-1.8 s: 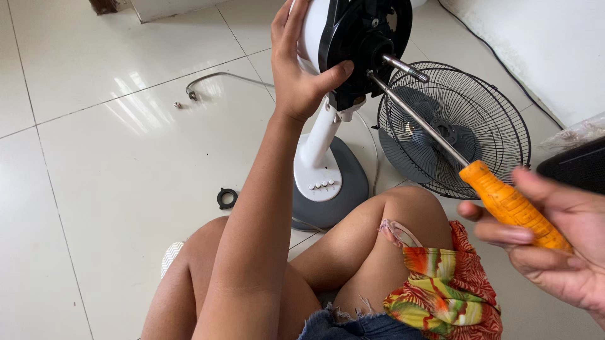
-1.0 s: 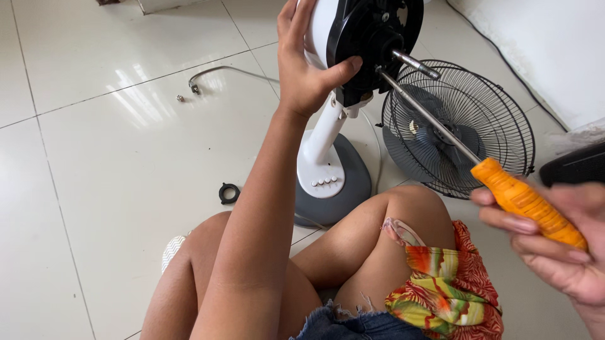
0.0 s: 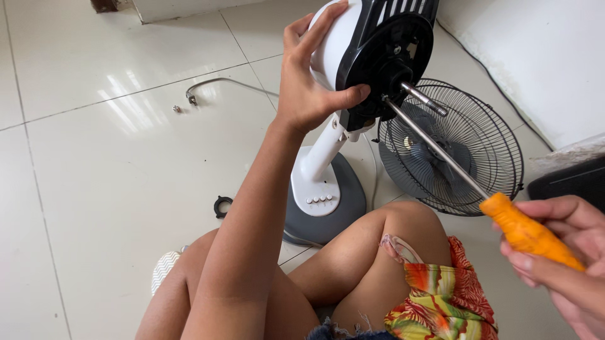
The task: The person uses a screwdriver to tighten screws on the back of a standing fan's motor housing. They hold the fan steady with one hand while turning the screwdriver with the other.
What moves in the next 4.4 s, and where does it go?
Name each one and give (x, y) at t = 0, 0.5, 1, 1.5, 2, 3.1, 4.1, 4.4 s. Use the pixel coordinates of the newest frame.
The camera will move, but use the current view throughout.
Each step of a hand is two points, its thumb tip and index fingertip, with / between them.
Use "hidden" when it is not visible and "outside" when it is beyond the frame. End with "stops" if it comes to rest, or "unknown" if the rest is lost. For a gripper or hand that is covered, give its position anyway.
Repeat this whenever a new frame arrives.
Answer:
orange-handled screwdriver: (495, 205) (505, 209) (498, 210) (480, 207) (483, 217) (494, 223) (508, 227) (504, 223)
small silver screw: (385, 98) (394, 99) (389, 100) (376, 100) (380, 101) (393, 104) (400, 111) (398, 101)
left hand: (366, 95)/(340, 10) (365, 96)/(342, 12) (410, 152)/(388, 122) (439, 162)/(462, 157) (360, 103)/(323, 11) (368, 110)/(325, 23) (367, 107)/(330, 17) (375, 108)/(335, 17)
right hand: (518, 256)/(532, 210) (545, 216)/(508, 234) (556, 235)/(506, 239) (492, 267)/(511, 226) (502, 259)/(511, 230) (539, 241)/(493, 233) (542, 260)/(536, 238) (551, 235)/(488, 237)

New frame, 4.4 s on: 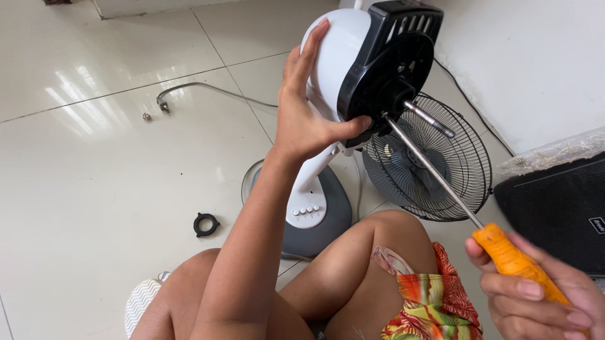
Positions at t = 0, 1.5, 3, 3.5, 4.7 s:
orange-handled screwdriver: (489, 236) (525, 191) (415, 242) (424, 228) (442, 248)
standing fan with black and white motor housing: (350, 113) (358, 112) (357, 130) (361, 129) (360, 135)
small silver screw: (385, 115) (380, 114) (340, 113) (352, 111) hidden
left hand: (364, 124)/(323, 30) (363, 120)/(320, 31) (341, 115)/(296, 29) (344, 114)/(299, 22) (345, 124)/(305, 33)
right hand: (532, 248)/(474, 250) (571, 204)/(551, 198) (425, 283)/(444, 273) (441, 259)/(454, 262) (465, 285)/(454, 276)

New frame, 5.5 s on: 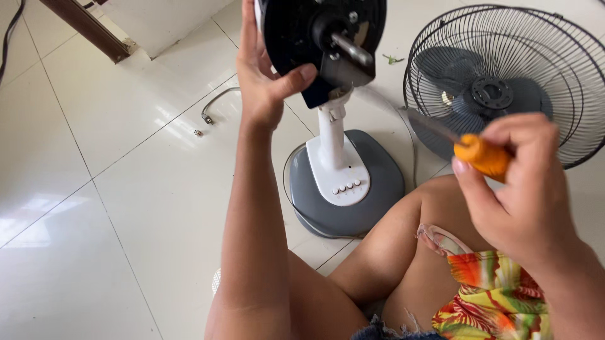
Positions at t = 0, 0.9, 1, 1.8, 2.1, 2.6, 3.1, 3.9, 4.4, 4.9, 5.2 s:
orange-handled screwdriver: (467, 148) (517, 149) (523, 151) (521, 180) (551, 189) (547, 198) (541, 202) (520, 215) (504, 229) (500, 232) (493, 234)
standing fan with black and white motor housing: (326, 93) (326, 97) (326, 97) (336, 102) stops
small silver screw: (334, 57) (341, 62) (341, 61) (339, 79) (339, 84) (329, 84) (334, 77) hidden hidden hidden hidden
left hand: (309, 76)/outside (315, 82)/outside (314, 80)/outside (331, 98)/(249, 61) (346, 91)/(329, 91) (339, 81)/(324, 88) (340, 82)/(329, 82) (342, 81)/(323, 84) (354, 91)/(312, 87) (349, 86)/(309, 84) (343, 82)/(325, 87)
right hand: (459, 161)/(494, 134) (531, 169)/(542, 146) (536, 171)/(547, 149) (526, 192)/(549, 174) (556, 206)/(575, 189) (550, 215)/(569, 202) (546, 217)/(566, 200) (523, 225)/(542, 205) (507, 239)/(524, 217) (503, 240)/(520, 219) (497, 238)/(519, 219)

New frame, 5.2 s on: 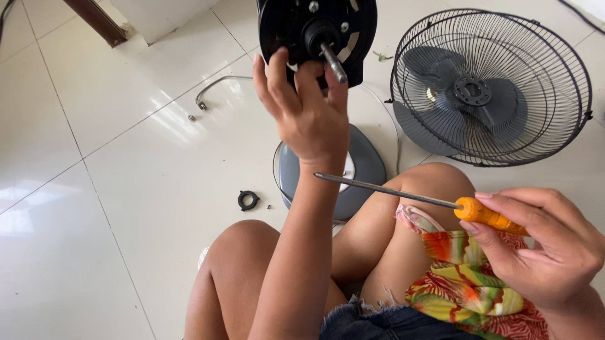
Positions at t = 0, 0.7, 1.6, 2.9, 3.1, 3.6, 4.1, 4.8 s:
orange-handled screwdriver: (465, 209) (471, 216) (427, 203) (416, 209) (413, 208) (411, 207) (411, 208) (425, 174)
left hand: (329, 65)/(312, 70) (311, 71)/(302, 77) (322, 114)/(335, 98) (326, 112)/(343, 104) (328, 112)/(348, 104) (328, 114)/(341, 104) (326, 116)/(340, 111) (255, 105)/(258, 98)
right hand: (470, 213)/(488, 194) (478, 221)/(493, 199) (435, 220)/(437, 202) (429, 226)/(422, 210) (425, 225)/(417, 208) (422, 223)/(414, 208) (422, 224)/(415, 208) (439, 203)/(449, 173)

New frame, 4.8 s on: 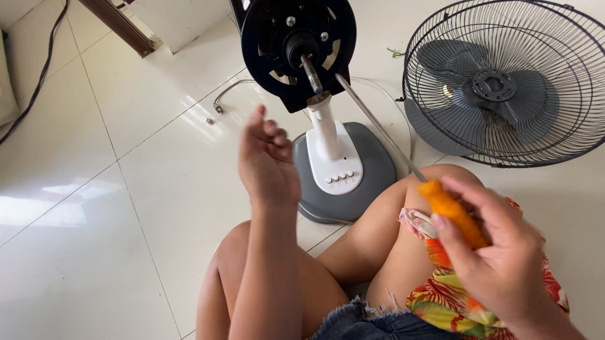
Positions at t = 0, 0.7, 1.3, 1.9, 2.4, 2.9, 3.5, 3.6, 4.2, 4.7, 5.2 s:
orange-handled screwdriver: (427, 186) (473, 150) (458, 151) (462, 107) (380, 100) (408, 103) (408, 124) (427, 118) (426, 111) (437, 130) (436, 125)
standing fan with black and white motor housing: (317, 96) (317, 96) (317, 96) (308, 93) (298, 100) (296, 102) (297, 105) (297, 102) (311, 96) stops
small silver screw: (324, 36) (324, 36) (324, 36) (322, 27) (267, 37) (272, 41) (298, 38) (305, 37) (318, 29) (325, 38) (323, 37)
left hand: (258, 117)/(263, 109) (255, 94)/(279, 93) (259, 180)/(261, 180) (277, 99)/(229, 27) (283, 81)/(238, 9) (281, 79)/(243, 6) (297, 84)/(230, 31) (301, 84)/(233, 50) (286, 81)/(245, 55) (281, 79)/(245, 52) (281, 79)/(246, 49)
right hand: (440, 216)/(453, 185) (491, 179)/(509, 167) (475, 181)/(489, 164) (484, 182)/(531, 171) (452, 258)/(460, 205) (529, 269)/(508, 165) (496, 188)/(500, 154) (496, 191)/(507, 162) (528, 212)/(550, 180) (525, 210)/(549, 175) (521, 211)/(548, 173)

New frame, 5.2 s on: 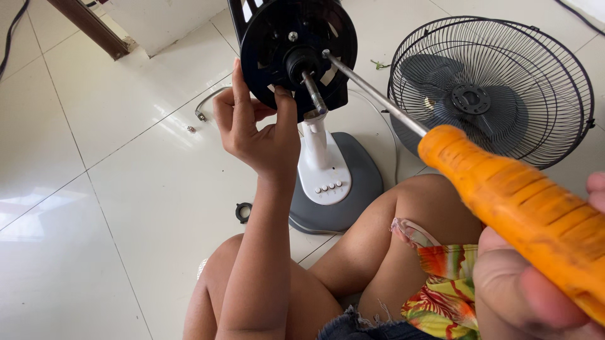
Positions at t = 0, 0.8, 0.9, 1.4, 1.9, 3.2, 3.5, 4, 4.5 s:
orange-handled screwdriver: (439, 144) (449, 109) (446, 110) (444, 130) (451, 129) (468, 106) (442, 135) (454, 100) (451, 66)
small silver screw: (326, 54) (329, 49) (328, 47) (337, 45) (339, 46) (333, 49) (333, 51) (339, 46) (325, 47)
left hand: (276, 89)/(241, 59) (279, 88)/(242, 63) (280, 88)/(240, 63) (301, 108)/(227, 50) (298, 106)/(238, 43) (268, 78)/(237, 42) (275, 81)/(240, 45) (275, 75)/(230, 15) (248, 55)/(251, 7)
right hand: (524, 233)/(550, 196) (523, 224)/(557, 181) (526, 223)/(560, 178) (523, 218)/(562, 172) (525, 219)/(567, 170) (524, 218)/(575, 161) (524, 217)/(575, 162) (556, 187)/outside (545, 154)/(577, 88)

